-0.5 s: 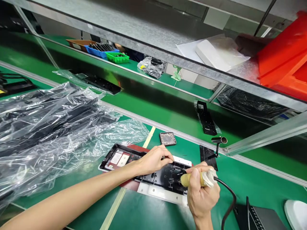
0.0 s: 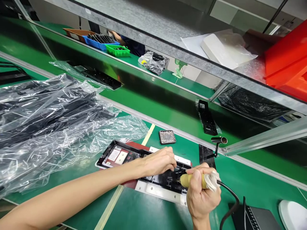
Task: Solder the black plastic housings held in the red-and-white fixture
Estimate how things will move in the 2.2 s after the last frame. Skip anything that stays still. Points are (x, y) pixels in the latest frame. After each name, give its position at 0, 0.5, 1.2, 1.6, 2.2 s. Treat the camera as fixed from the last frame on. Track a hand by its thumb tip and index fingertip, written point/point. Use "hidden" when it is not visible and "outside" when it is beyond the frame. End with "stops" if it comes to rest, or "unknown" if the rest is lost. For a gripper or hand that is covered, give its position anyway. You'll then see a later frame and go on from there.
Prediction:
left hand: (175, 167)/(174, 172) (171, 167)/(176, 169) (169, 136)/(169, 139) (170, 134)/(168, 136) (159, 146)/(160, 148)

